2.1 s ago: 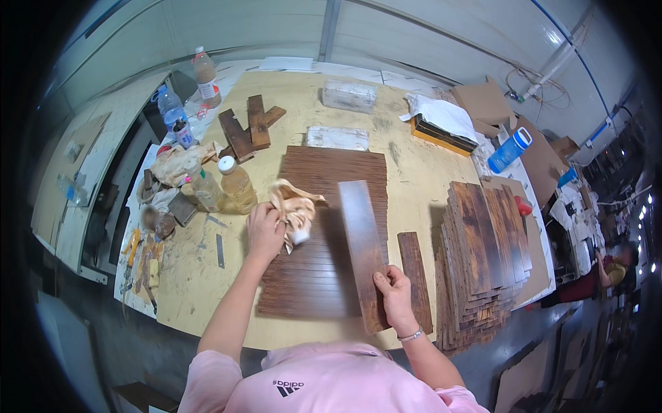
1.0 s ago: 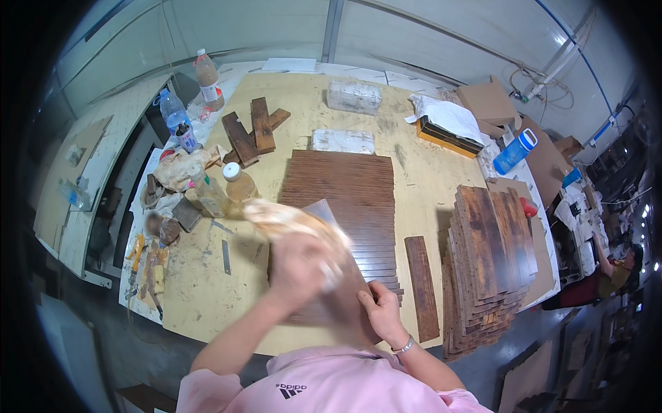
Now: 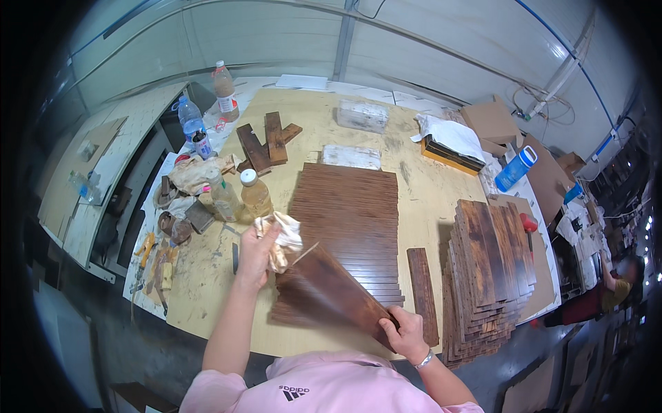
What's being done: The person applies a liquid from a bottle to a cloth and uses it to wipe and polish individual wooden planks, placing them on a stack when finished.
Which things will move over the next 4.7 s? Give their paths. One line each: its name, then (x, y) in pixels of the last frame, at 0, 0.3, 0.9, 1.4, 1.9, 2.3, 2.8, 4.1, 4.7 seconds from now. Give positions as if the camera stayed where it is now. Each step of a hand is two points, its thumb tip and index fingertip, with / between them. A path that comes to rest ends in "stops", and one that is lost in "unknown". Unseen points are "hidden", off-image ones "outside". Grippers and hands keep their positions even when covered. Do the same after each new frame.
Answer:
stained cream cloth: (282, 239) (308, 251) (297, 260) stops
dark wooden plank: (336, 292) (340, 298) (344, 297) (329, 299) (320, 310) (321, 313) (336, 297) (358, 296) (390, 290)
yellow wax stick: (167, 275) (167, 275) (167, 275) (167, 270) (165, 265) (252, 281) (259, 281) (280, 252) (165, 266)
left hand: (277, 226)/(280, 223) (313, 252)/(316, 240) (250, 270)/(249, 266) (167, 278)/(163, 274) (168, 277)/(159, 273) (251, 294)/(250, 275) (256, 294)/(252, 276) (278, 272)/(271, 255) (166, 280)/(157, 276)
right hand: (381, 320)/(386, 315) (382, 321)/(386, 316) (368, 342)/(382, 315) (362, 339)/(373, 304) (363, 336)/(365, 308) (369, 334)/(367, 305) (371, 327)/(376, 298) (391, 314)/(362, 320) (414, 302)/(385, 302)

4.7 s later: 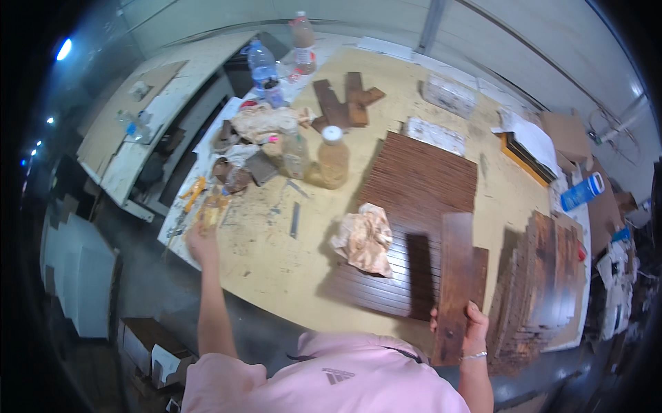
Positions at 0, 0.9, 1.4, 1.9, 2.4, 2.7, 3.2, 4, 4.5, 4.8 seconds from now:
stained cream cloth: (364, 240) (373, 231) (416, 301) (407, 318) (390, 285) (364, 269) (365, 275) (353, 192) (319, 175) (439, 307)
dark wooden plank: (454, 287) (452, 283) (461, 266) (502, 254) (477, 286) (478, 297) stops
dark wooden plank: hidden hidden hidden hidden hidden hidden (376, 313) (389, 273) (406, 272) (422, 233)
left hand: (209, 230)/(199, 224) (365, 241)/(375, 227) (401, 299)/(420, 297) (394, 322)/(409, 323) (376, 293)/(387, 288) (352, 281)/(365, 271) (357, 299)/(368, 289) (347, 209)/(363, 199) (328, 189)/(337, 179) (427, 303)/(442, 297)
right hand: (472, 305)/(443, 297) (469, 293)/(439, 291) (473, 275)/(445, 278) (488, 275)/(491, 269) (463, 303)/(482, 300) (415, 322)/(425, 314) (402, 326)/(407, 321) (423, 310)/(427, 310) (431, 308)/(434, 295) (436, 298)/(416, 283)

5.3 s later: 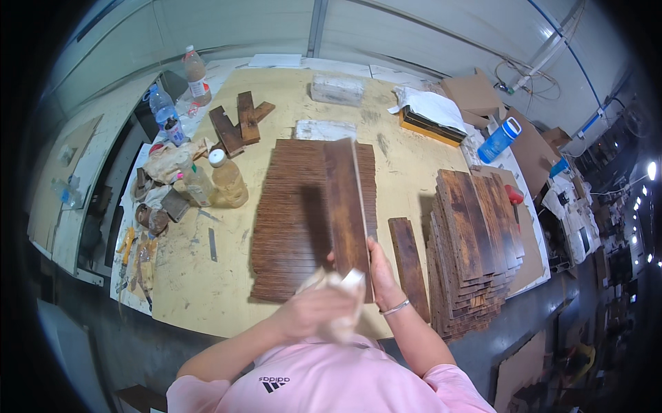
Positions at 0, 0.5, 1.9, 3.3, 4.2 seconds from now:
stained cream cloth: (341, 299) (275, 193) (232, 254) stops
dark wooden plank: (348, 217) (307, 265) (301, 276) (324, 214) (362, 213)
yellow wax stick: hidden hidden hidden (288, 260) (309, 307)
left hand: (319, 303)/(339, 300) (262, 207)/(264, 190) (181, 245)/(182, 242) (290, 280)/(289, 258) (298, 312)/(306, 295)
right hand: (367, 239)/(340, 245) (329, 264)/(304, 283) (328, 291)/(324, 282) (333, 232)/(335, 222) (364, 230)/(369, 221)

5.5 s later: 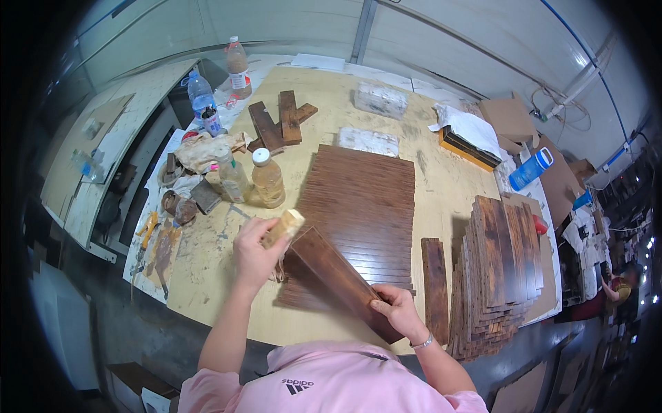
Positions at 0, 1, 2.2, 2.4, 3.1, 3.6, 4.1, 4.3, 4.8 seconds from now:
stained cream cloth: (277, 268) (277, 268) (277, 268) (270, 247) (307, 201) (357, 259) (376, 258) (373, 263) (363, 229)
dark wooden plank: (343, 283) (363, 257) (363, 269) (364, 269) (340, 276) (377, 219) (374, 212) (368, 235) (360, 262)
yellow wax stick: (283, 228) (394, 332) hidden hidden hidden hidden hidden hidden hidden
left hand: (284, 241)/(278, 224) (383, 338)/(389, 318) (212, 253)/(205, 245) (268, 257)/(265, 243) (288, 197)/(293, 193) (367, 282)/(365, 287) (373, 269)/(375, 244) (355, 268)/(368, 243) (345, 228)/(351, 209)
right hand: (372, 302)/(366, 291) (361, 272)/(350, 275) (368, 280)/(349, 288) (367, 277)/(344, 283) (348, 289)/(341, 302) (384, 247)/(389, 255) (380, 251)/(382, 243) (373, 261)/(372, 249) (372, 266)/(367, 260)

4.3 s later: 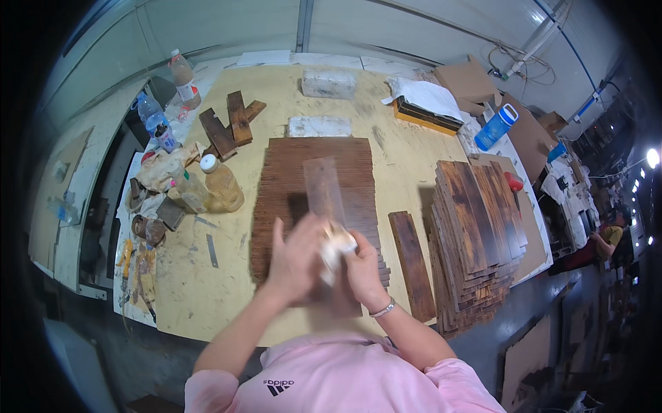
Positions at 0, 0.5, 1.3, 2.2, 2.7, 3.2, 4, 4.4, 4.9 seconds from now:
stained cream cloth: (333, 249) (316, 215) (309, 258) (313, 292) (279, 278) (284, 283) (217, 206) (310, 247) (344, 262)
dark wooden plank: (330, 220) (326, 248) (333, 244) (411, 256) (415, 268) stops
dark wooden plank: hidden hidden hidden hidden (337, 297) (328, 300) (304, 276) (314, 221) (310, 220)
left hand: (320, 256)/(328, 229) (303, 217)/(305, 197) (315, 249)/(319, 251) (319, 293)/(322, 288) (280, 273)/(280, 265) (299, 291)/(296, 280) (219, 225)/(220, 213) (317, 283)/(323, 271) (335, 278)/(345, 254)
right hand: (339, 246)/(338, 234) (339, 251)/(335, 246) (353, 269)/(354, 257) (399, 279)/(425, 264) (356, 307)/(359, 298) (349, 310)/(348, 301) (353, 299)/(358, 299) (346, 268)/(345, 259) (352, 251)/(322, 257)

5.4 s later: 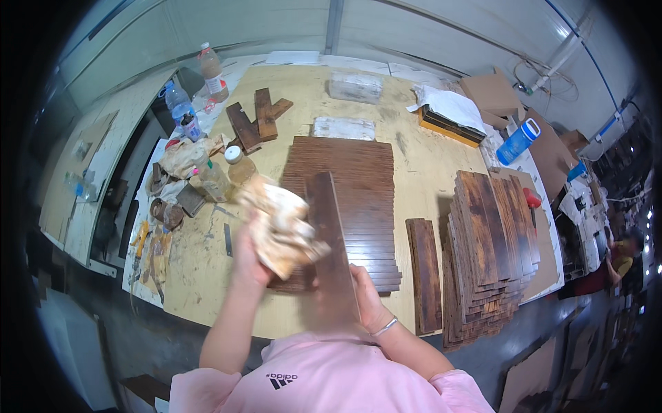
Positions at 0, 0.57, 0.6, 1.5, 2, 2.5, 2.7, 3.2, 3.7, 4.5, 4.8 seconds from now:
stained cream cloth: (280, 227) (381, 283) (375, 272) (311, 282) (308, 298) (291, 276) (273, 229) (282, 211) stops
dark wooden plank: (333, 251) (342, 229) (335, 225) (334, 247) (332, 260) (330, 268) (337, 265) (344, 277) (336, 283) (333, 287) (329, 284)
thin metal blade: (228, 240) (228, 240) (228, 240) (228, 240) (228, 240) (228, 240) (228, 240) (228, 237) (254, 251) (306, 231) hidden
left hand: (254, 209)/(276, 204) (361, 306)/(371, 277) (356, 289)/(363, 260) (322, 273)/(320, 262) (324, 276)/(329, 273) (294, 265)/(299, 262) (272, 222)/(271, 211) (229, 252)/(222, 248) (245, 264)/(251, 263) (295, 233)/(295, 231) (325, 295)/(323, 295)
right hand: (346, 267)/(317, 271) (373, 261)/(345, 259) (368, 262)/(342, 264) (367, 266)/(335, 272) (366, 282)/(337, 291) (360, 289)/(335, 292) (357, 278)/(336, 287) (358, 290)/(338, 296) (358, 311)/(342, 308) (363, 318)/(347, 321) (363, 316)/(347, 319)

